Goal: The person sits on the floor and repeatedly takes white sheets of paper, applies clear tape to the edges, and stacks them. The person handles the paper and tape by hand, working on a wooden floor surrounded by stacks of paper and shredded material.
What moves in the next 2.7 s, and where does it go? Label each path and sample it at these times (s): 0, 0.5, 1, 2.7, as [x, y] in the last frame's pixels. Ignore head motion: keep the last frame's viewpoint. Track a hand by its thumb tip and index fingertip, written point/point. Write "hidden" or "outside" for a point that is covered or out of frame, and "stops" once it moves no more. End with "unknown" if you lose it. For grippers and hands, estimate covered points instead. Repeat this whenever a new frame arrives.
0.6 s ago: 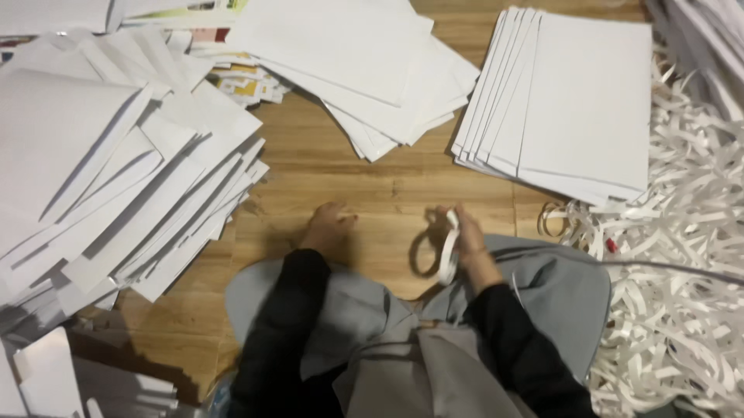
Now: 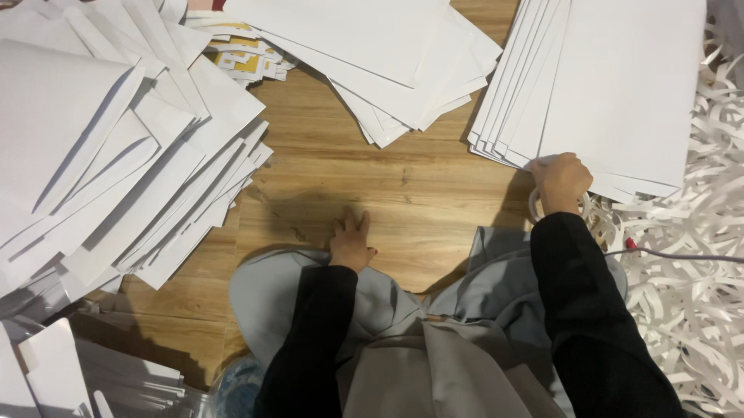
white tape roll: [542, 207] [482, 192] [404, 296] hidden
folded white paper sheet: [625, 81] [589, 96] [395, 177] [369, 205]
left hand: [374, 251]/[365, 214] [374, 248]/[364, 215] [366, 234]/[355, 232] [128, 116]/outside
right hand: [530, 164]/[564, 173] [492, 160]/[498, 150] [389, 259]/[390, 247] unknown

